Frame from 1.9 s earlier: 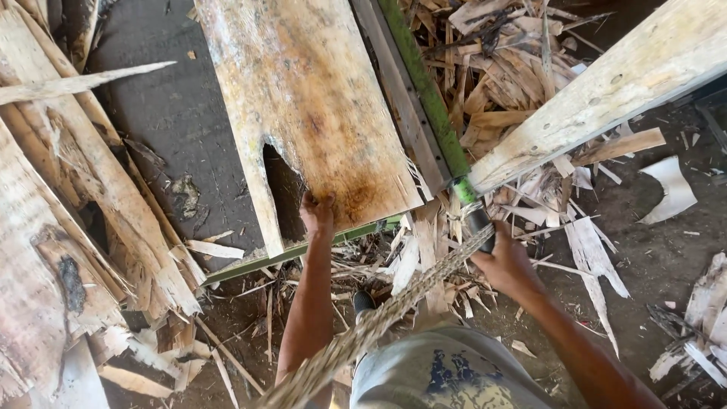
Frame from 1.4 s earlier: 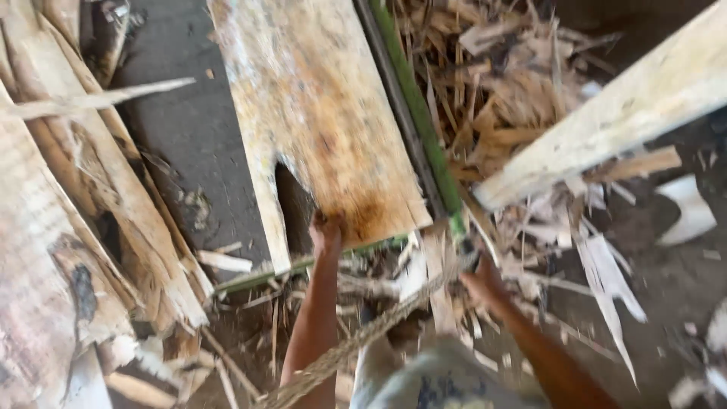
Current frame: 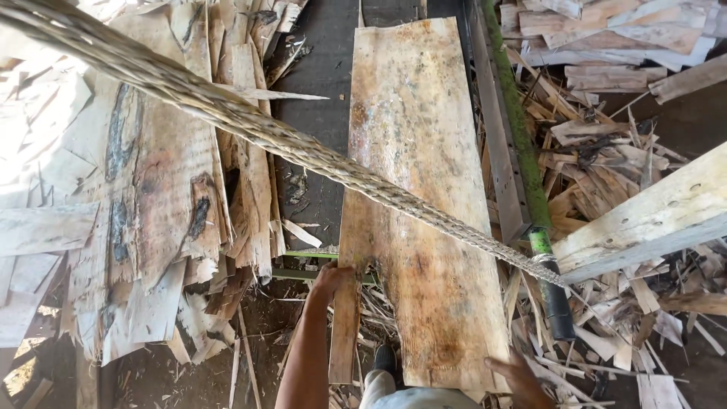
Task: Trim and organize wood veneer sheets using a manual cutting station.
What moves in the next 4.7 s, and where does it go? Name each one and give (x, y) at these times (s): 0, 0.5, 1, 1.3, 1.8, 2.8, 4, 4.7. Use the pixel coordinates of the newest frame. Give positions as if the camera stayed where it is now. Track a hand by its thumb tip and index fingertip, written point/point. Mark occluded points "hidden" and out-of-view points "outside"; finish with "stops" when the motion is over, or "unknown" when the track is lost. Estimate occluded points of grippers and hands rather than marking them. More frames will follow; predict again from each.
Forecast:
wide notched veneer sheet: (418, 204) (387, 203) (191, 245) (17, 311) hidden hidden hidden hidden
forked veneer sheet with reddish knot: (176, 142) (176, 142) (176, 142) (176, 142) (176, 142) (151, 154) (121, 145) (312, 180)
left hand: (352, 269)/(350, 266) (336, 301)/(335, 290) (147, 396)/(145, 382) outside unknown

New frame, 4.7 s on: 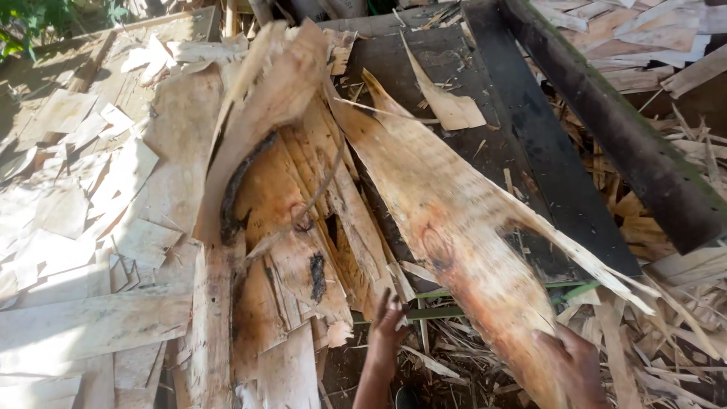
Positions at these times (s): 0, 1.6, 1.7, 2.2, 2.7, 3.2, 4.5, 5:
forked veneer sheet with reddish knot: (454, 216) (619, 205) stops
bunch of veneer offcuts: hidden (679, 279) (672, 283) (658, 295) (625, 316) (627, 289) (652, 279) (700, 259)
right hand: (535, 333)/(540, 343) (601, 306)/(602, 304) (597, 320)/(594, 313) (623, 328)/(618, 312) (578, 305)/(577, 305) (590, 362)/(586, 366) (608, 354)/(606, 352) (641, 311)/(661, 289)

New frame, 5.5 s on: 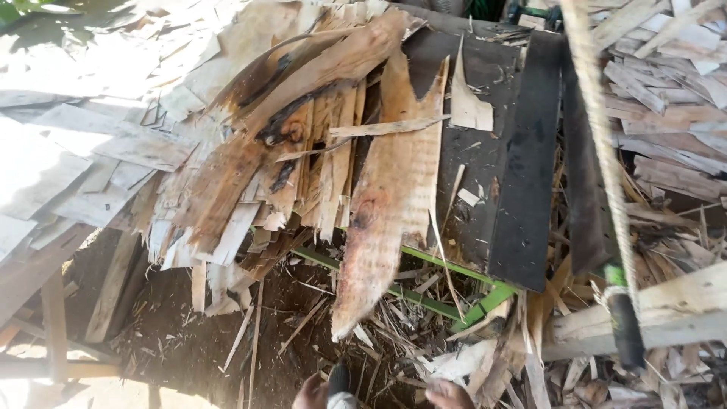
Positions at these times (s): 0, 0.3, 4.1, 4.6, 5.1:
forked veneer sheet with reddish knot: (392, 182) (392, 182) (395, 136) (402, 132) (409, 151)
veneer sheet with dark bark streak: (250, 131) (250, 131) (250, 131) (250, 131) (263, 99)
left hand: (335, 382)/(316, 369) (338, 309)/(333, 298) (364, 86)/(365, 93) (378, 80)/(376, 88) (330, 23)/(338, 26)
right hand: (436, 397)/(438, 386) (408, 321)/(413, 315) unknown

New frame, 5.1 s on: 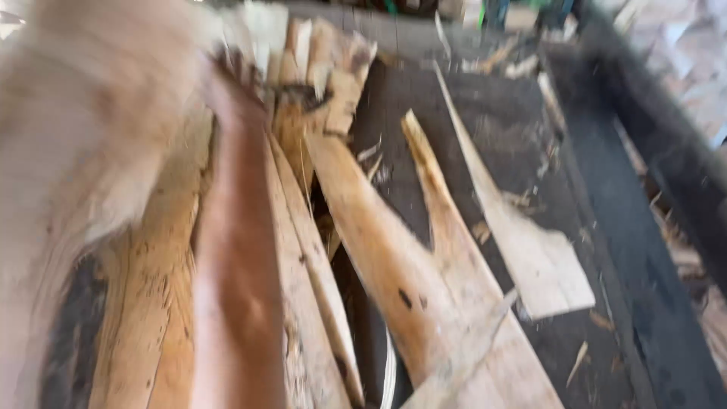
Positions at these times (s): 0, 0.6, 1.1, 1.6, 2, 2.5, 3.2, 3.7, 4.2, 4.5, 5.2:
green cutter blade lever: (665, 125) (665, 125) (665, 125) (665, 125) (665, 125) (665, 125) (665, 125) (665, 125) (665, 125) (665, 125) outside
forked veneer sheet with reddish knot: (478, 368) outside outside outside outside outside outside outside outside outside outside
narrow pointed veneer strip: (460, 361) outside outside outside (413, 396) outside stops
veneer sheet with dark bark streak: (62, 227) (65, 367) (65, 367) (65, 367) (65, 367) outside outside stops
left hand: (197, 56)/(218, 51) outside/(427, 406) outside outside outside outside outside outside outside outside outside

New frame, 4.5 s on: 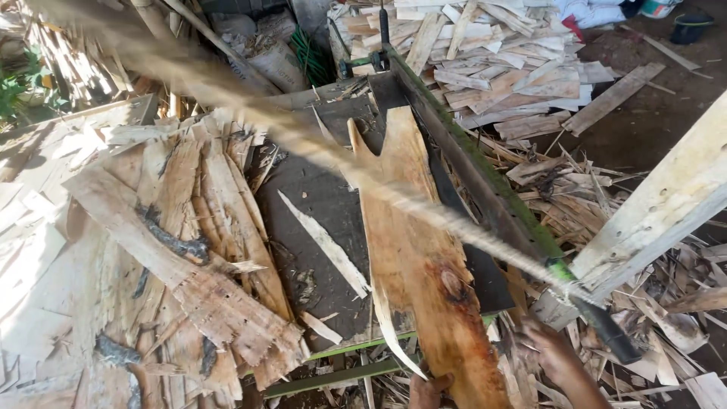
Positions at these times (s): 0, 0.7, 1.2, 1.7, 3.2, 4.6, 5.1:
green cutter blade lever: (477, 165) (494, 172) (502, 166) (499, 164) (504, 176) (503, 188) (502, 182)
forked veneer sheet with reddish knot: (420, 244) (466, 223) (454, 218) (460, 210) (459, 198) (449, 191) (450, 194)
left hand: (450, 378)/(438, 354) (509, 358)/(493, 345) (508, 371)/(491, 348) (517, 372)/(510, 358) (509, 318)/(499, 311) (493, 298)/(481, 293) (474, 333)/(436, 329)
right hand: (525, 325)/(518, 318) (600, 306)/(589, 283) (600, 335)/(596, 293) (607, 337)/(598, 295) (608, 358)/(604, 308) (598, 353)/(599, 323) (598, 345)/(587, 329)

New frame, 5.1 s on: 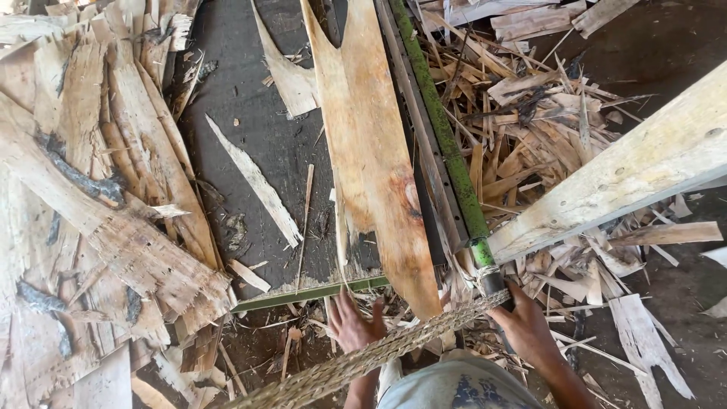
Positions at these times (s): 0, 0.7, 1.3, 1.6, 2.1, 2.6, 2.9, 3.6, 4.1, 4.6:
forked veneer sheet with reddish knot: (369, 142) (371, 164) (365, 149) (373, 160) (360, 164) (370, 173) (370, 170) (379, 170) (383, 165) (381, 164)
left hand: (378, 295)/(343, 289) (411, 265)/(385, 239) (413, 261)/(393, 239) (368, 240)/(367, 227) (356, 271)/(358, 260) (371, 291)/(351, 263) (374, 307)/(353, 277) (380, 304)/(361, 274) (384, 280)/(362, 254) (385, 282)/(364, 253)
right hand: (494, 310)/(488, 294) (481, 312)/(495, 289) (478, 309)/(496, 291) (480, 311)/(490, 298) (482, 309)/(495, 293) (488, 309)/(497, 284) (495, 308)/(495, 281) (493, 305)/(503, 279) (494, 301)/(505, 279) (495, 305)/(511, 276)

